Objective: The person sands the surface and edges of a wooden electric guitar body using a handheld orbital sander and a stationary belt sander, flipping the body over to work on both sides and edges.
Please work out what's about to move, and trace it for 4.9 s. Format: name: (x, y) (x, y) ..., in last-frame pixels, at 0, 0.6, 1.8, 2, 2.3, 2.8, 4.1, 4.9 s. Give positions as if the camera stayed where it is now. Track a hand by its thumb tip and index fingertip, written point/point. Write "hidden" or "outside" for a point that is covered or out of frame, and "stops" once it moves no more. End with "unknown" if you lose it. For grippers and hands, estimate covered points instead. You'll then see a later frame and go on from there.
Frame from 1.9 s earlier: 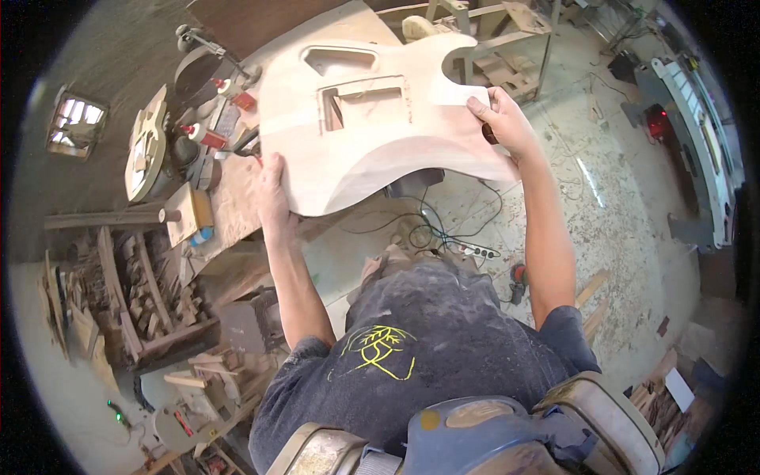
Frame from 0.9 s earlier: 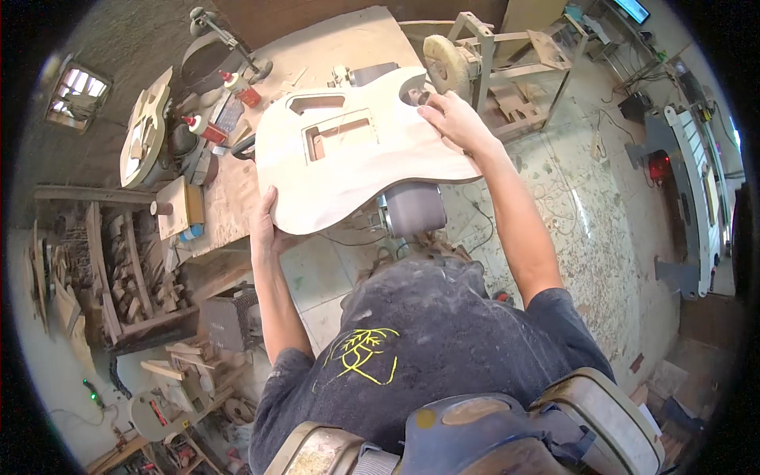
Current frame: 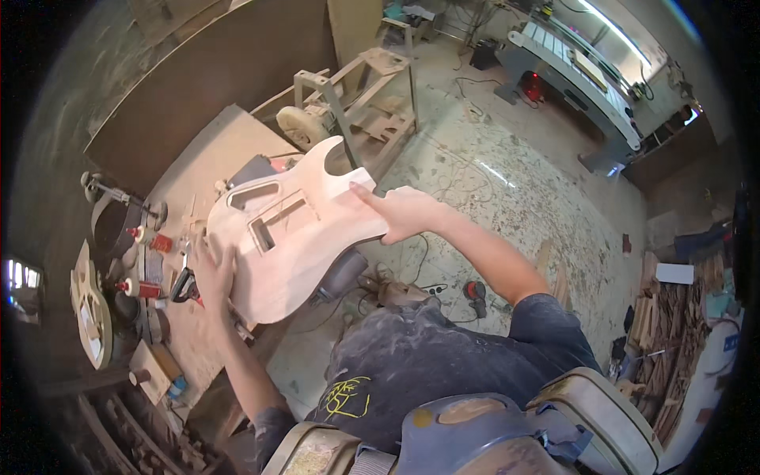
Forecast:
pale wooden electric guitar body: (291, 229) (335, 199) (334, 195) (326, 199) (295, 215) (331, 196) (335, 194) (338, 188)
left hand: (228, 247)/(200, 231) (277, 171)/(268, 153) (279, 172)/(271, 147) (272, 177)/(262, 153) (240, 199)/(229, 174) (280, 172)/(265, 152) (290, 159)/(277, 140) (289, 156)/(275, 138)
right hand: (390, 237)/(360, 182) (432, 207)/(400, 158) (427, 213)/(405, 168) (421, 215)/(399, 171) (392, 224)/(364, 181) (434, 189)/(418, 161) (439, 203)/(442, 184) (443, 183)/(442, 165)

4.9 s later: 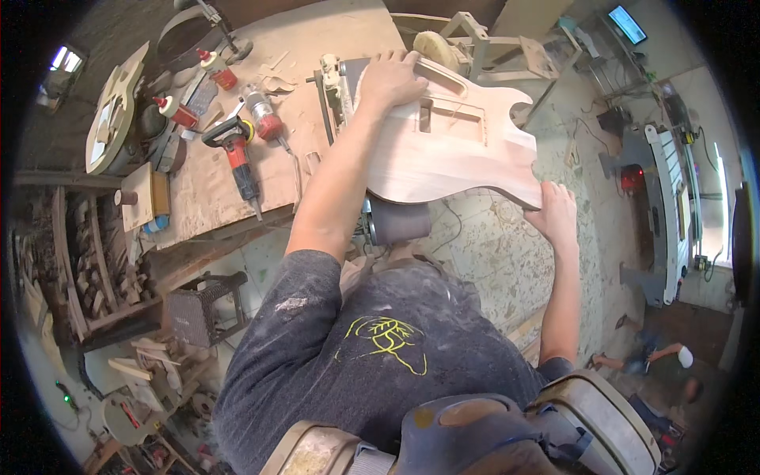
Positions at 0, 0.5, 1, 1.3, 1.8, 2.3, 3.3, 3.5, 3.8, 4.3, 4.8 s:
pale wooden electric guitar body: (443, 140) (416, 136) (341, 144) (316, 151) (300, 157) (299, 156) (381, 139) (414, 141) (449, 147) (419, 144) (413, 152)
left hand: (417, 79)/(414, 53) (370, 72)/(355, 58) (275, 86)/(269, 92) (256, 93)/(253, 99) (239, 98)/(239, 98) (239, 100)/(242, 104) (321, 79)/(311, 71) (368, 75)/(356, 58) (422, 76)/(413, 59) (384, 71)/(375, 54) (397, 74)/(397, 54)
right hand: (532, 208)/(542, 194) (513, 174)/(522, 148) (447, 175)/(455, 143) (426, 184)/(436, 152) (407, 188)/(417, 152) (410, 190)/(421, 155) (490, 183)/(495, 152) (517, 196)/(528, 170) (539, 217)/(552, 195) (522, 205)/(534, 180) (496, 246)/(516, 227)

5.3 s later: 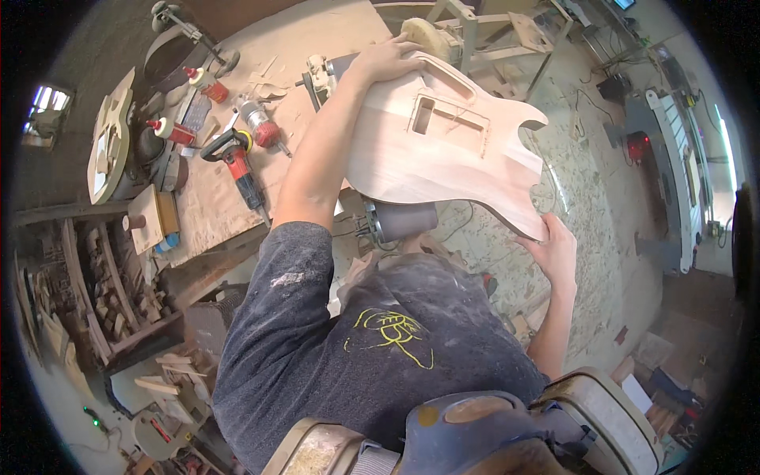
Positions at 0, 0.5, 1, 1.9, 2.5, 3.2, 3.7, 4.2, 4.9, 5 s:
pale wooden electric guitar body: (441, 144) (431, 139) (447, 142) (364, 137) (296, 156) (294, 153) (291, 152) (282, 152) (353, 136) (376, 134)
left hand: (424, 65)/(422, 46) (411, 62)/(404, 44) (422, 62)/(418, 45) (297, 82)/(285, 75) (230, 108)/(231, 112) (229, 107)/(231, 108) (227, 105)/(230, 106) (224, 105)/(228, 107) (289, 78)/(284, 75) (313, 71)/(303, 61)
right hand: (521, 239)/(540, 225) (522, 234)/(538, 215) (557, 211)/(557, 203) (489, 137)/(497, 138) (421, 149)/(432, 149) (429, 149)/(438, 147) (423, 152)/(428, 150) (414, 156)/(424, 156) (491, 149)/(490, 145) (510, 153)/(506, 148)

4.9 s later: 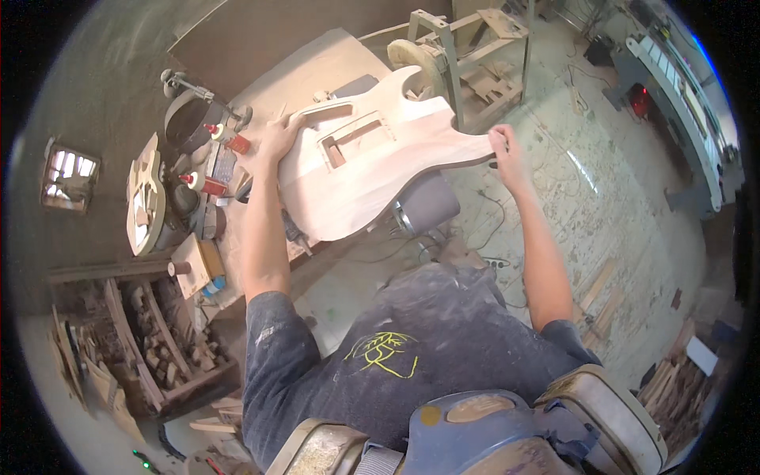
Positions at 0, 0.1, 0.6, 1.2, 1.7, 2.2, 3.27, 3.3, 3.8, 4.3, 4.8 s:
pale wooden electric guitar body: (368, 154) (388, 148) (443, 135) (443, 131) (458, 131) (419, 138) (321, 177) (321, 176) (320, 180) stops
left hand: (302, 116)/(297, 115) (321, 107)/(311, 100) (398, 78)/(379, 67) (394, 76)/(375, 68) (411, 75)/(391, 64) (359, 91)/(339, 86) (258, 150)/(259, 154) (257, 151)/(258, 155) (250, 154)/(253, 158) stops
right hand: (491, 134)/(490, 132) (509, 133)/(506, 131) (562, 159)/(561, 155) (562, 149)/(561, 146) (575, 150)/(573, 149) (539, 127)/(539, 129) (439, 150)/(449, 150) (438, 150)/(448, 150) (434, 149)/(445, 149) (425, 152)/(436, 151) (434, 144)/(441, 144)

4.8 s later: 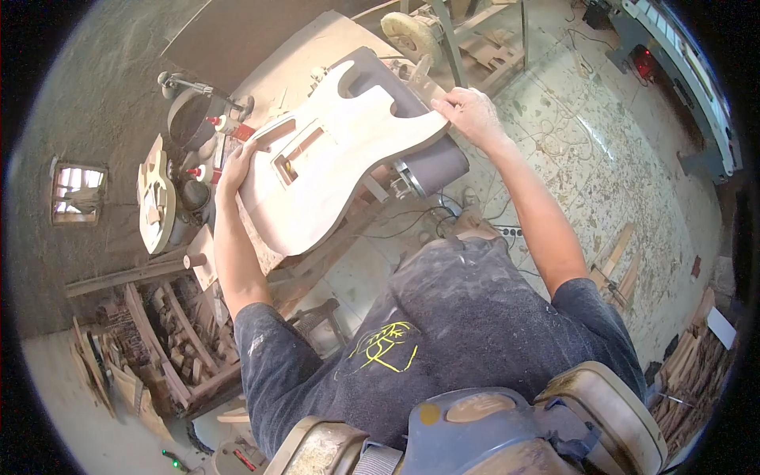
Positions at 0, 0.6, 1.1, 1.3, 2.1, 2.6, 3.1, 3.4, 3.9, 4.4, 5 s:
pale wooden electric guitar body: (321, 158) (313, 166) (320, 160) (314, 164) (361, 131) (415, 108) (455, 103) stops
left hand: (251, 144)/(254, 144) (246, 151)/(250, 152) (250, 146)/(255, 150) (246, 149)/(251, 151) (287, 108)/(283, 114) (350, 68)/(331, 62) (406, 47)/(387, 38) (413, 45)/(396, 36) (412, 44)/(395, 34) (421, 40)/(407, 28) (427, 38)/(414, 29)
right hand: (433, 104)/(442, 105) (424, 112)/(431, 111) (431, 105)/(437, 104) (424, 112)/(430, 111) (486, 85)/(483, 88) (542, 93)/(539, 95) (583, 138)/(581, 136) (587, 142)/(585, 140) (586, 144)/(584, 142) (581, 163)/(582, 159) (573, 180)/(574, 174)

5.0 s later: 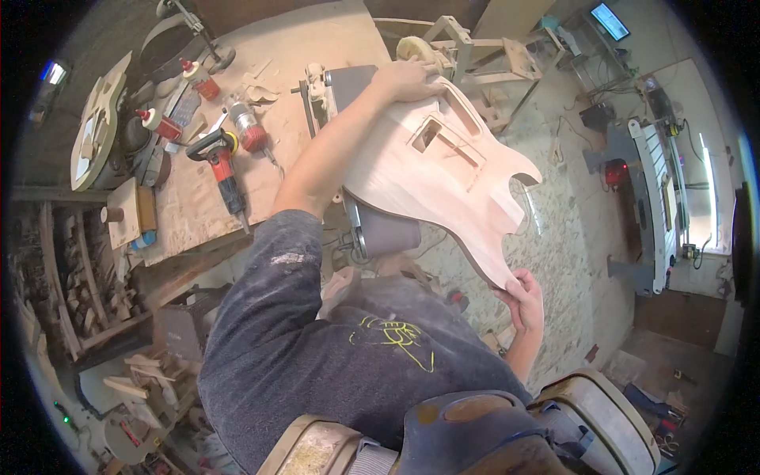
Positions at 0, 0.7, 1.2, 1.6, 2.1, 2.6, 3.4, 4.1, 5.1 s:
pale wooden electric guitar body: (436, 169) (443, 161) (407, 153) (359, 151) (296, 157) (269, 167) (302, 154) (362, 152) (410, 159)
left hand: (445, 90)/(437, 71) (417, 86)/(400, 69) (348, 82)/(328, 76) (292, 89)/(275, 86) (232, 99)/(226, 101) (207, 109)/(209, 107) (237, 94)/(232, 97) (306, 80)/(290, 83) (375, 83)/(354, 75)
right hand: (509, 281)/(511, 275) (550, 224)/(550, 222) (529, 168)/(526, 169) (492, 156)/(489, 159) (439, 161)/(443, 162) (401, 173)/(413, 173) (439, 163)/(439, 167) (498, 175)/(493, 179) (532, 207)/(527, 207)

